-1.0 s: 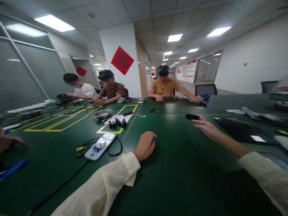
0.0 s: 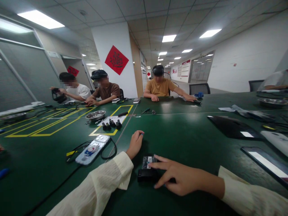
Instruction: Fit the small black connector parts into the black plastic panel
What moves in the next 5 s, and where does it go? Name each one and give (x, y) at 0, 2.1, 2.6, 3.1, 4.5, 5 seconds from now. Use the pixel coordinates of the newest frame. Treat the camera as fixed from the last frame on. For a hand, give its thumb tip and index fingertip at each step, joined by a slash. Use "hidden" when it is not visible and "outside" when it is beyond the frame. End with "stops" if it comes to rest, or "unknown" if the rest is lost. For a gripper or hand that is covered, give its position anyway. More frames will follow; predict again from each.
glossy black plastic panel: (234, 127) (225, 122) (223, 119) (220, 116) (169, 158) (169, 158)
right hand: (171, 187)/(156, 192) (220, 121)/(229, 121) unknown

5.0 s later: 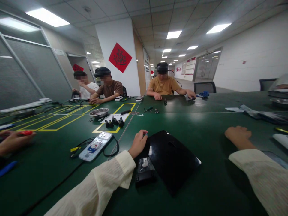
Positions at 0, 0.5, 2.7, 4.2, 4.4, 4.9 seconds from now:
small black connector housing with white clip: (145, 172) (145, 172) (145, 172) (145, 171) (144, 176) (154, 148)
right hand: (230, 130)/(232, 131) (224, 129)/(226, 128) (178, 134)/(172, 133) (182, 133)/(177, 130) (179, 135)/(176, 133) (179, 137)/(174, 136)

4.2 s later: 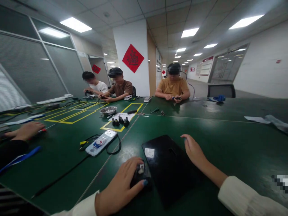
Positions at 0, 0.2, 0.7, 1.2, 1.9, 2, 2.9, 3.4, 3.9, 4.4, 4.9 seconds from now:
small black connector housing with white clip: (141, 176) (141, 180) (153, 154) (158, 153) (186, 140) (188, 141) (188, 147) (184, 152) (189, 148) (188, 144) (185, 143)
glossy black plastic panel: (167, 167) (167, 167) (167, 167) (167, 167) (167, 167) (167, 167) (171, 154) (165, 156) (166, 156) (164, 156) (168, 161)
left hand: (143, 183)/(146, 164) (141, 200)/(143, 165) (156, 162)/(150, 143) (162, 165)/(154, 144) (155, 183)/(160, 160) (152, 187)/(160, 164) (154, 153)/(148, 136) (154, 152)/(145, 134) (153, 155)/(149, 138) (153, 159)/(149, 139) (155, 163)/(157, 144)
right hand: (185, 141)/(180, 137) (182, 142)/(179, 139) (182, 145)/(177, 142) (181, 150)/(175, 141) (183, 149)/(192, 134) (184, 149)/(193, 134) (189, 150)/(192, 139) (180, 162)/(182, 147) (200, 145)/(196, 159) (195, 143)/(192, 150) (193, 145)/(192, 149)

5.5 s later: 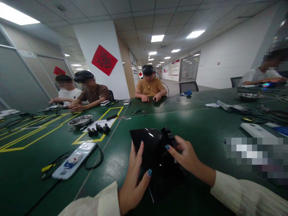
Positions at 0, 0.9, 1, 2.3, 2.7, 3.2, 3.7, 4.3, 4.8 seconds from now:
small black connector housing with white clip: (167, 140) (169, 141) (169, 141) (172, 151) (179, 153) (180, 152) (180, 153) (179, 152) (178, 151)
glossy black plastic panel: (158, 162) (157, 162) (157, 162) (157, 165) (170, 167) (170, 166) (170, 166) (169, 155) (165, 155)
left hand: (149, 170)/(142, 146) (149, 172)/(142, 147) (149, 172)/(142, 147) (135, 157)/(134, 139) (155, 136)/(158, 130) (163, 138)/(166, 135) (158, 132)/(157, 134) (155, 148)/(156, 152) (157, 148)/(156, 153)
right hand: (168, 148)/(172, 150) (173, 143)/(182, 152) (173, 143)/(182, 152) (176, 145)/(169, 140) (182, 147)/(174, 142) (183, 148)/(174, 141) (183, 148)/(175, 142) (177, 143)/(171, 140) (176, 146)/(171, 141)

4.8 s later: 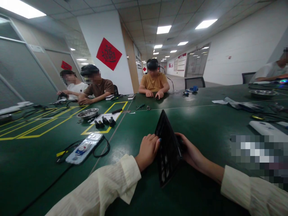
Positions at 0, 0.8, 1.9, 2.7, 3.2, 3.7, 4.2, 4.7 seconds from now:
left hand: (160, 141)/(159, 146) (160, 145)/(158, 150) (157, 143)/(156, 152) (159, 144)/(157, 150) (159, 143)/(160, 145) stops

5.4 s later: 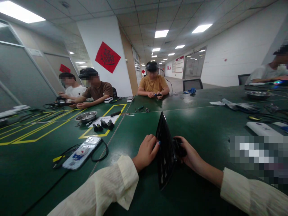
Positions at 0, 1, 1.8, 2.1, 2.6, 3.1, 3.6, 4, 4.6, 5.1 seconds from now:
left hand: (159, 143)/(158, 148) (155, 139)/(153, 147) (152, 145)/(154, 142) (157, 144)/(158, 146) (159, 147)/(159, 150) stops

